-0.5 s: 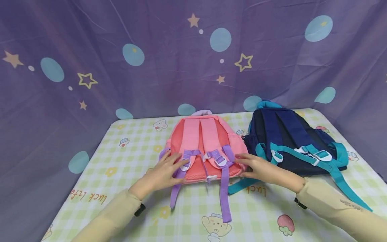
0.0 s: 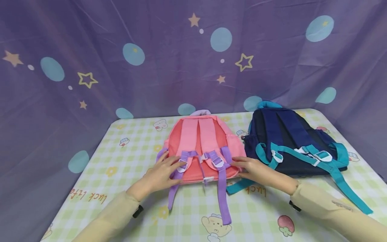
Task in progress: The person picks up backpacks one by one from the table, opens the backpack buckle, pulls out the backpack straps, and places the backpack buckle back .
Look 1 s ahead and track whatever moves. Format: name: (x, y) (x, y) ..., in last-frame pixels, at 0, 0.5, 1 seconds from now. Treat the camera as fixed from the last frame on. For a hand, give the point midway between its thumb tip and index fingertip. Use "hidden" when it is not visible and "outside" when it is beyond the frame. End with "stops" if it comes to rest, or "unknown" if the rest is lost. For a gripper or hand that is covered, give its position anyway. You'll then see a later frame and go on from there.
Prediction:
pink backpack with purple straps: (201, 148) (191, 150) hidden
left hand: (179, 172) (166, 174) unknown
right hand: (230, 170) (216, 173) unknown

